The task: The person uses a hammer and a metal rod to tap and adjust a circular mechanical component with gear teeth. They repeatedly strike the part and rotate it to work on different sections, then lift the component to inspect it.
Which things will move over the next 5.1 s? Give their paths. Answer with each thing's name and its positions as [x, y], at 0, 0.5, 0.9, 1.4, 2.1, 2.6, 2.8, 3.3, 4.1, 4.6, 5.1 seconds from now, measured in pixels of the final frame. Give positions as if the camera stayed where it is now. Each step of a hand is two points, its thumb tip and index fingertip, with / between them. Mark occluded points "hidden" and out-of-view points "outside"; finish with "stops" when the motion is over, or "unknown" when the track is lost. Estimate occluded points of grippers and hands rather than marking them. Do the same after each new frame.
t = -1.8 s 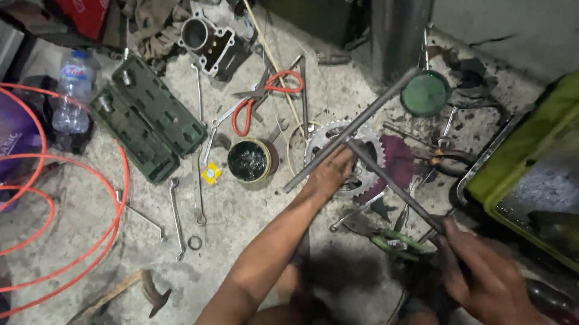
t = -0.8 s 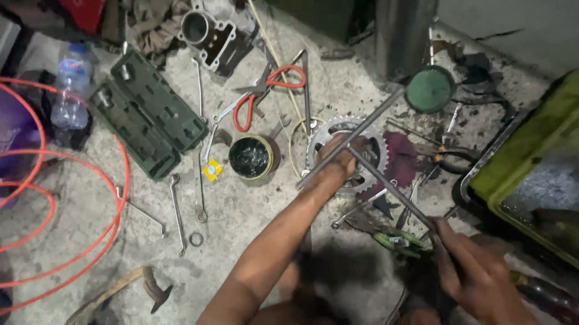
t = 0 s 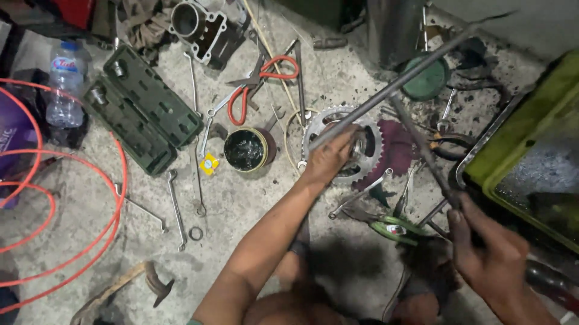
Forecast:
dark metal T-handle wrench: [420, 143] [452, 146] [439, 126] stops
silver toothed sprocket with hub: [343, 144] [344, 145] [344, 145] [344, 145] [327, 142] [332, 137] [334, 138] stops
green-handled pliers: [382, 225] [382, 225] [382, 225] [392, 232] [407, 244] [394, 164] [392, 159] [389, 148] [398, 145] [394, 146] [392, 151]
left hand: [351, 141]/[358, 129] [343, 138]/[341, 144] [379, 216]/[375, 212] [335, 187]/[330, 188] [294, 142]/[294, 148] [307, 133]/[308, 139] [310, 131]/[308, 139] [314, 130]/[313, 139] [316, 130]/[315, 136] [321, 127]/[317, 130] [322, 126]/[316, 128]
right hand: [455, 223]/[463, 201] [444, 199]/[450, 183] [420, 239]/[419, 228] [387, 221]/[379, 206] [423, 252]/[390, 218] [409, 183]/[409, 171] [408, 180]/[407, 161] [418, 171]/[408, 156] [418, 159]/[406, 147] [416, 163]/[408, 147] [409, 169]/[415, 150]

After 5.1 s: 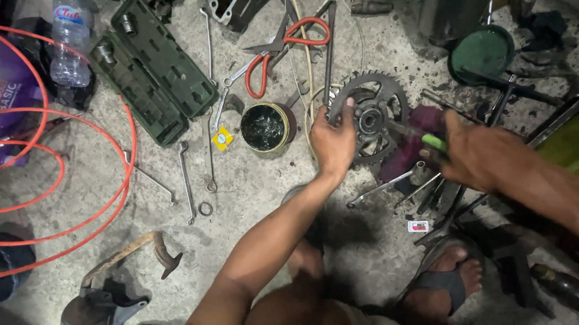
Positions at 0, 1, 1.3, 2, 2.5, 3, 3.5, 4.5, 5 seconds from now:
green-handled pliers: [429, 140] [439, 149] [439, 143] [437, 148] [428, 152] [414, 155] [418, 160] [460, 154] [438, 156]
left hand: [351, 105]/[344, 105] [355, 102]/[350, 109] [356, 99]/[345, 105] [355, 93]/[334, 94] [353, 93]/[343, 101] [353, 94]/[344, 103] [355, 91]/[347, 109] [354, 93]/[340, 99] [348, 98]/[332, 107]
right hand: [444, 162]/[455, 140] [458, 166]/[451, 150] [451, 157]/[444, 144] [459, 165]/[470, 166] [442, 184]/[460, 180] [420, 184]/[441, 183] [426, 192]/[435, 198] [450, 175]/[451, 157] [446, 177]/[449, 153]

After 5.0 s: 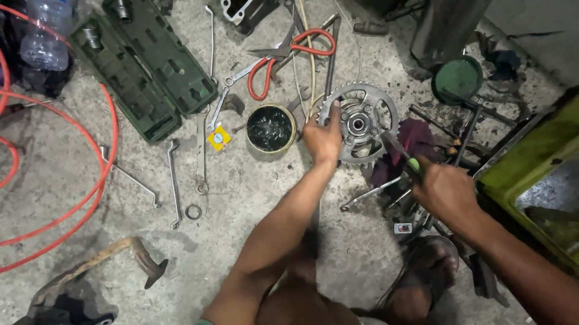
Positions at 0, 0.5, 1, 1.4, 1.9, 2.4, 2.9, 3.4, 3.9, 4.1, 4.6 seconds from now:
dark metal T-handle wrench: [464, 146] [464, 146] [464, 146] [464, 146] [464, 146] [464, 146] [464, 146] [464, 146] [474, 154] [480, 152] [450, 155]
silver toothed sprocket with hub: [358, 124] [357, 123] [357, 123] [357, 126] [356, 124] [355, 127] [355, 120] [345, 117] stops
green-handled pliers: [410, 162] [400, 158] [399, 153] [400, 156] [399, 156] [402, 157] [460, 162] [375, 210] stops
left hand: [336, 106]/[316, 115] [340, 108]/[331, 121] [335, 111]/[333, 127] [333, 112]/[320, 129] [334, 110]/[329, 127] [328, 113]/[327, 130] [333, 103]/[329, 129] [322, 98]/[319, 117] [321, 106]/[319, 120] [323, 103]/[303, 111] [322, 101]/[318, 118]
right hand: [418, 180]/[418, 160] [406, 191]/[414, 161] [409, 168]/[428, 164] [417, 172]/[418, 159] [402, 174]/[412, 182] [399, 174]/[406, 181] [444, 184]/[448, 169] [422, 202]/[440, 198] [473, 195]/[452, 192] [481, 219]/[468, 210] [481, 235]/[482, 201]

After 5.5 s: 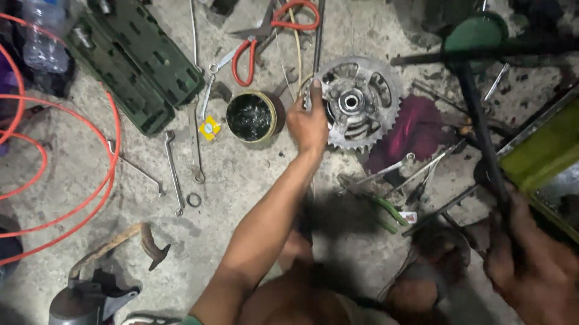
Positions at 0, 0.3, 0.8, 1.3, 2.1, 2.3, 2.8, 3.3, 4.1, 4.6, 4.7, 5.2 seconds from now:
dark metal T-handle wrench: [481, 126] [451, 124] [472, 123] [432, 139] [430, 150] [435, 146] [451, 124] [467, 109] [459, 111] [454, 133] [455, 134] [448, 146]
silver toothed sprocket with hub: [352, 103] [352, 100] [352, 106] [354, 100] [358, 97] [359, 96] [363, 88] [366, 86] [366, 85] [362, 94] [367, 91] [375, 72]
left hand: [317, 84]/[311, 96] [318, 83]/[306, 93] [319, 85]/[312, 99] [320, 84]/[322, 109] [321, 77]/[324, 98] [322, 72]/[325, 92] [327, 68]/[323, 88] [326, 63]/[328, 86] [332, 61]/[334, 83] [339, 117]/[336, 108] [339, 112]/[335, 104] [348, 58]/[333, 55]
right hand: [494, 231]/[495, 186] [493, 230]/[490, 183] [493, 226]/[496, 187] [479, 235]/[476, 198] [468, 252]/[474, 206] [471, 247]/[477, 205] [487, 212]/[493, 180] [505, 199]/[505, 165] [504, 199]/[499, 165] [492, 233]/[495, 194] [494, 236]/[498, 198] [489, 244]/[489, 200]

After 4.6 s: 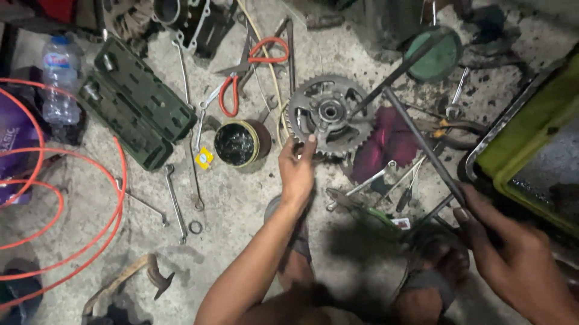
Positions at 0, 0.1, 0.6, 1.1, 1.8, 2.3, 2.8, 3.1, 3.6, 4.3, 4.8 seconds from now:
dark metal T-handle wrench: [419, 137] [420, 139] [418, 150] [392, 148] [385, 151] [384, 158] [393, 160] [393, 160] [407, 171] [416, 175] [394, 164]
silver toothed sprocket with hub: [331, 114] [334, 111] [341, 93] [329, 103] [331, 105] stops
left hand: [312, 137]/[311, 130] [312, 133]/[309, 126] [313, 85]/[302, 84] [300, 87]/[288, 92] [313, 77]/[293, 79] [319, 83]/[301, 91] [320, 84]/[303, 97] [321, 84]/[303, 98] [319, 82]/[299, 90] stops
right hand: [472, 229]/[467, 191] [474, 232]/[471, 193] [473, 241]/[465, 196] [456, 230]/[440, 186] [457, 235]/[442, 193] [455, 234]/[439, 193] [463, 242]/[448, 199] [462, 239]/[450, 202] [462, 247]/[449, 209] [459, 252]/[452, 212] [457, 249]/[446, 208]

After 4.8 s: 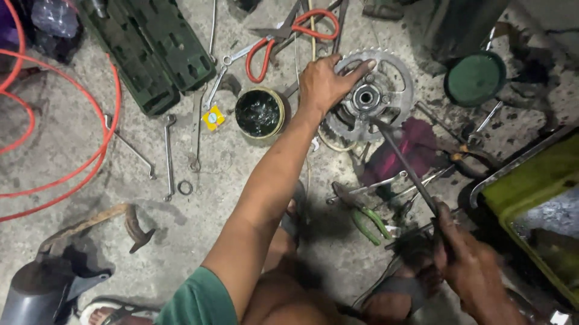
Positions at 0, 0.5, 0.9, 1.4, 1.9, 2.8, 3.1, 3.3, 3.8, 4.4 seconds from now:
dark metal T-handle wrench: [408, 167] [414, 170] [413, 171] [427, 180] [401, 169] [415, 168] [419, 167] [428, 167] [412, 170] [426, 163]
right hand: [445, 257]/[449, 218] [446, 248]/[447, 211] [446, 251]/[447, 217] [451, 247]/[452, 217] [442, 237]/[439, 207] [449, 242]/[449, 213] [445, 234]/[449, 207] [450, 237]/[455, 207] [442, 235]/[444, 205] [448, 232]/[451, 201]

